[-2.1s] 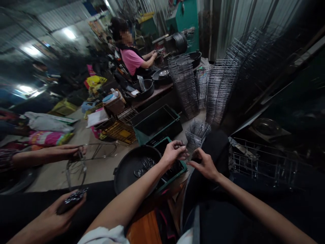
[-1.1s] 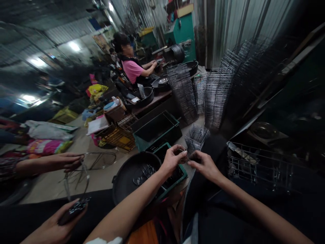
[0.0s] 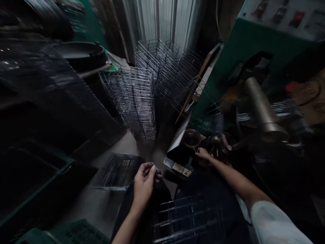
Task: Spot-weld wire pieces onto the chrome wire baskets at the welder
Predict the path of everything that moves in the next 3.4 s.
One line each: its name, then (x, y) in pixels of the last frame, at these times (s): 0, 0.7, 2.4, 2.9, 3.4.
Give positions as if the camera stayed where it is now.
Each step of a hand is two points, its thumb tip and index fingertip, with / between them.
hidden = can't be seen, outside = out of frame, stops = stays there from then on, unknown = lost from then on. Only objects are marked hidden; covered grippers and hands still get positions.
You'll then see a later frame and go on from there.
round steel bowl: (191, 138) (191, 138) outside outside outside
small thin metal pieces: (155, 171) (161, 156) hidden hidden hidden
left hand: (157, 164)/(154, 164) (163, 156)/(160, 159) unknown
right hand: (195, 152)/(196, 152) (191, 144)/(192, 144) outside outside outside

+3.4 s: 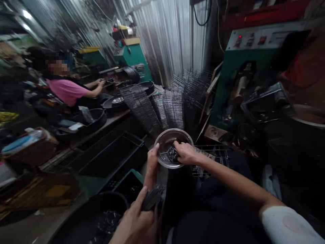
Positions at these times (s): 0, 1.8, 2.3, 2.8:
bunch of short wire pieces: (173, 155) (175, 136) (174, 129) (178, 133)
left hand: (161, 144)/(164, 147) (159, 152)/(164, 154) stops
right hand: (179, 158)/(175, 147) (170, 136)/(173, 136) (169, 130)/(172, 129) (173, 138)/(174, 133)

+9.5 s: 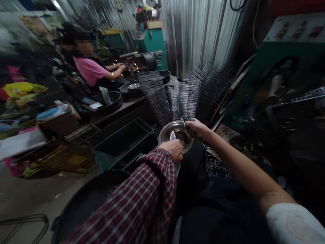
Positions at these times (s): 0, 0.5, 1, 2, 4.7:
round steel bowl: (176, 137) (168, 141) (160, 144) (168, 142) (153, 139)
bunch of short wire pieces: (185, 121) (190, 126) (189, 136) hidden hidden
right hand: (182, 126)/(185, 125) (186, 127)/(189, 128) (186, 140)/(189, 139) (141, 154)/(142, 149) (35, 203)/(50, 179)

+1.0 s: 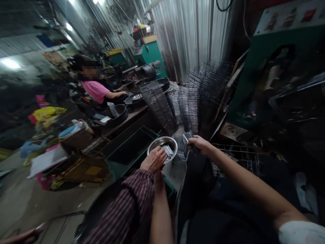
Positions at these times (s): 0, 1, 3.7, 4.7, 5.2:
round steel bowl: (162, 150) (169, 147) (149, 148) (145, 146) hidden
left hand: (168, 156)/(166, 161) (167, 158)/(173, 157) (58, 188)/(69, 191) (49, 217)/(49, 220) unknown
right hand: (187, 143)/(190, 142) (145, 161)/(146, 156) (58, 210)/(69, 189) outside/(32, 230) (76, 242)/(79, 195)

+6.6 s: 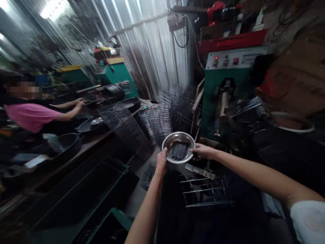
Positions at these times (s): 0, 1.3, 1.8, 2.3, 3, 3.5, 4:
round steel bowl: (178, 148) hidden (209, 142) stops
left hand: (168, 147)/(168, 154) (180, 151)/(177, 152) (181, 149)/(177, 150) (203, 152)/(202, 150) (190, 156)/(184, 146) (193, 154)/(190, 150) (189, 154)/(186, 149)

